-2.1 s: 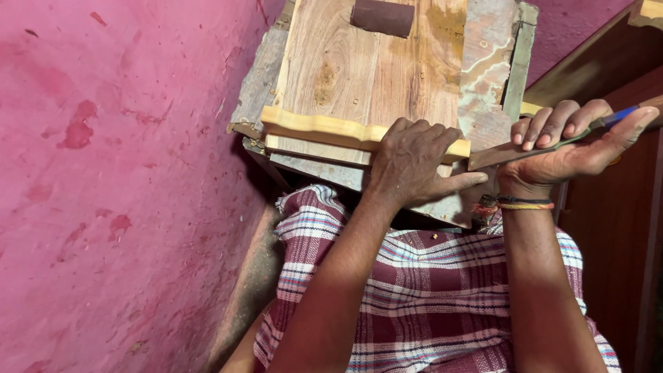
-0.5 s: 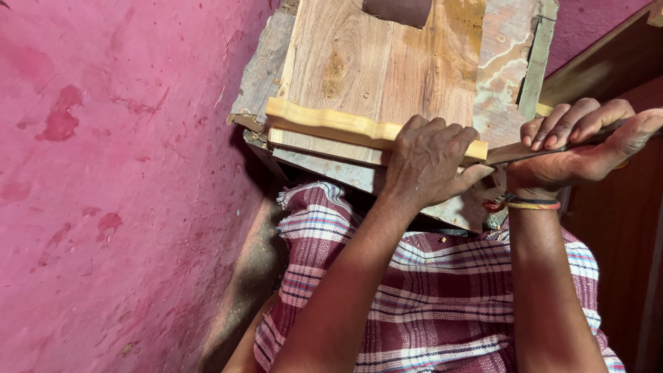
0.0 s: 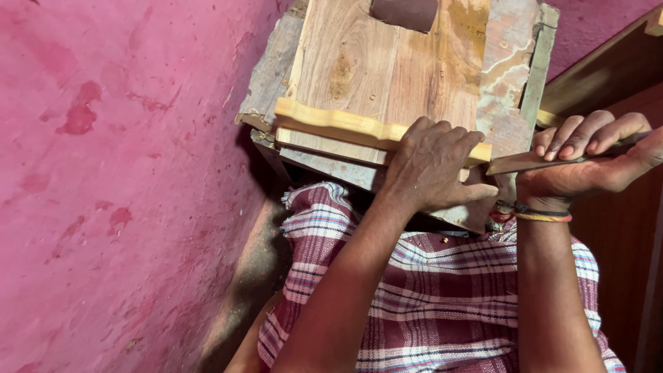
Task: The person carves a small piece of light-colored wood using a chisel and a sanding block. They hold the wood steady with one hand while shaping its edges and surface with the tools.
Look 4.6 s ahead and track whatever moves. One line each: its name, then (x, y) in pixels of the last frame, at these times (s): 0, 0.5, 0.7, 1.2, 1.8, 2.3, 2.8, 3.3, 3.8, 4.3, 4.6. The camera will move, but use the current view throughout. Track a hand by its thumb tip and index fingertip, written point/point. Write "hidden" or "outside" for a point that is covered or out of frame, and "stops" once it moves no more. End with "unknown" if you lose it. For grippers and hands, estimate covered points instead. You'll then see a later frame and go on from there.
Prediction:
wood-handled chisel with blue band: (609, 151) (603, 154) (601, 153) (594, 151) (598, 154) (589, 154) (578, 150) (609, 162) (592, 162) (583, 155) (582, 151)
left hand: (495, 196)/(472, 138) (494, 186)/(473, 142) (491, 186)/(476, 139) (487, 180)/(476, 144) (484, 197)/(477, 138) (487, 190)/(476, 141) (483, 182)/(479, 148) (477, 201)/(474, 142) (489, 191)/(480, 140) (481, 185)/(485, 142) (481, 180)/(479, 144)
right hand: outside/(588, 157) (659, 157)/(583, 158) (657, 152)/(579, 160) (647, 143)/(574, 154) (656, 149)/(577, 161) (641, 151)/(569, 161) (624, 142)/(560, 155) outside/(588, 163) (644, 157)/(574, 160) (637, 148)/(566, 157) (630, 143)/(564, 151)

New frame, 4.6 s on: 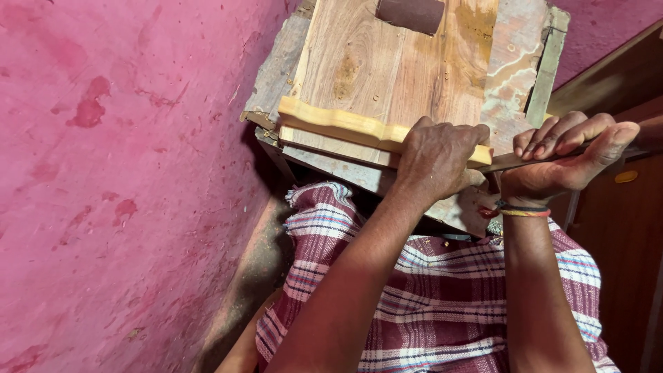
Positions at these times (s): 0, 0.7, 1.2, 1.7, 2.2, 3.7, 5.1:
wood-handled chisel with blue band: (582, 150) (600, 154) (576, 152) (568, 151) (591, 162) (582, 162) (579, 161)
left hand: (480, 179)/(480, 143) (478, 199)/(479, 137) (484, 186)/(479, 148) (475, 173)/(486, 142) (481, 184)/(478, 148) (477, 195)/(480, 145) (475, 188)/(480, 148)
right hand: (629, 142)/(564, 150) (657, 148)/(581, 159) (615, 145)/(559, 151) (616, 136)/(555, 154) (641, 153)/(574, 164) (631, 156)/(564, 163) (633, 154)/(570, 158)

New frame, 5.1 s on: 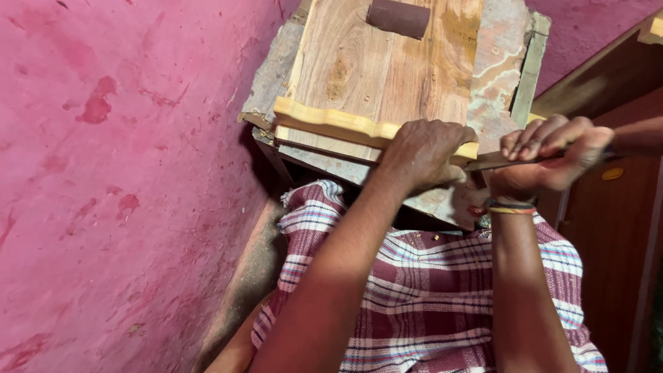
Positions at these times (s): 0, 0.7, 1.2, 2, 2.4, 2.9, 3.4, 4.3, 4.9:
wood-handled chisel with blue band: (561, 154) (555, 157) (551, 156) (551, 145) outside (633, 186) (576, 200) (541, 166) (540, 158)
left hand: (464, 182)/(469, 144) (468, 185)/(470, 144) (465, 179)/(472, 143) (469, 181)/(470, 142) (455, 173)/(472, 135) (449, 171)/(468, 137) (453, 186)/(462, 141) (454, 178)/(463, 140) (453, 175)/(461, 146)
right hand: (610, 147)/(553, 151) (589, 145)/(549, 150) (587, 150)/(537, 155) (579, 128)/(536, 151) outside/(662, 149) (659, 144)/(584, 136) (534, 173)/(519, 167) (499, 152)/(482, 151) (504, 149)/(490, 157)

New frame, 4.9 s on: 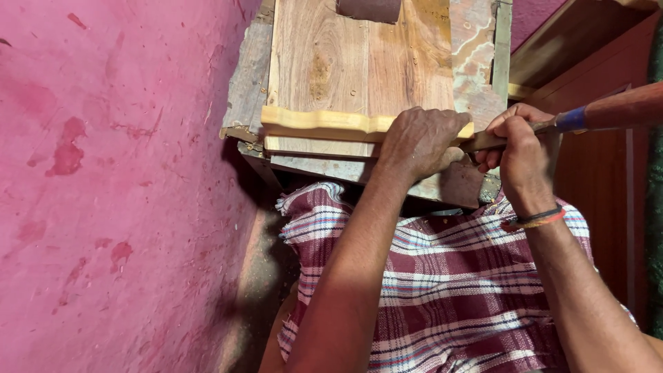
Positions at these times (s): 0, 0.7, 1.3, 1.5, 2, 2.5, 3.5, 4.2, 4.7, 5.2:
wood-handled chisel with blue band: (549, 124) (548, 116) (583, 134) (583, 136) (575, 133) (575, 134) (567, 124) (560, 117) (557, 110) (555, 113)
left hand: (459, 155)/(462, 124) (463, 156)/(461, 124) (482, 163)/(469, 119) (481, 161)/(468, 120) (478, 163)/(467, 121) (479, 159)/(467, 122) (472, 157)/(470, 120) (468, 151)/(468, 119) (468, 145)/(466, 123) (475, 159)/(461, 122)
right hand: (509, 121)/(497, 131) (509, 117)/(499, 128) (539, 125)/(518, 133) (539, 124)/(517, 133) (532, 124)/(513, 134) (534, 122)/(512, 132) (525, 115)/(510, 127) (526, 111)/(506, 125) (524, 108)/(504, 124) (520, 107)/(501, 124)

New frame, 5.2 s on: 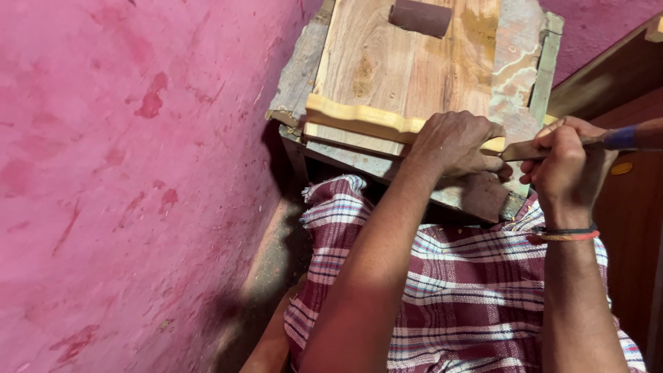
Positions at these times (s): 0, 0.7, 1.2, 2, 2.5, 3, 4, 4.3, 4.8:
wood-handled chisel with blue band: (595, 142) (595, 139) (593, 137) (592, 127) (648, 176) (630, 179) (576, 163) (581, 158) (575, 155)
left hand: (507, 178)/(497, 142) (504, 177)/(501, 142) (507, 178)/(497, 145) (500, 166)/(497, 140) (507, 158)/(494, 137) (503, 160)/(497, 139) (498, 185)/(503, 134) stops
right hand: (560, 133)/(539, 146) (561, 134)/(538, 147) (559, 132)/(537, 146) (560, 125)/(537, 135) (606, 158)/(588, 159) (590, 157)/(570, 147) (548, 148)/(516, 150) (549, 148)/(516, 149) (540, 146)/(513, 148)

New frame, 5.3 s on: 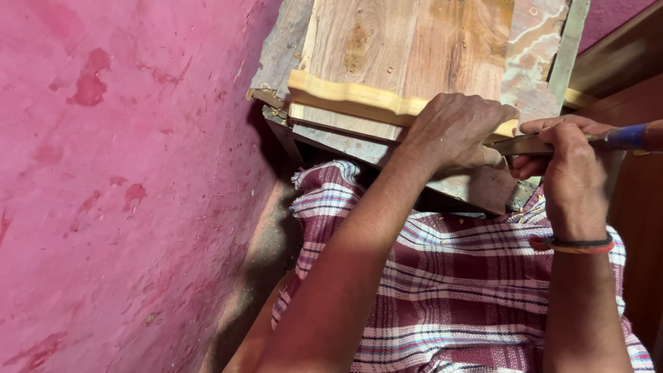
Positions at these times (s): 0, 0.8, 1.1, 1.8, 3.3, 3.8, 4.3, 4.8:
wood-handled chisel with blue band: (599, 140) (592, 133) (591, 129) (605, 136) (590, 136) (582, 131) (588, 143) (601, 138)
left hand: (498, 165)/(509, 117) (494, 150)/(510, 117) (491, 145)/(509, 116) (484, 164)/(506, 111) (492, 159)/(507, 120) (487, 148)/(499, 121) (488, 167)/(503, 111) (495, 168)/(504, 109)

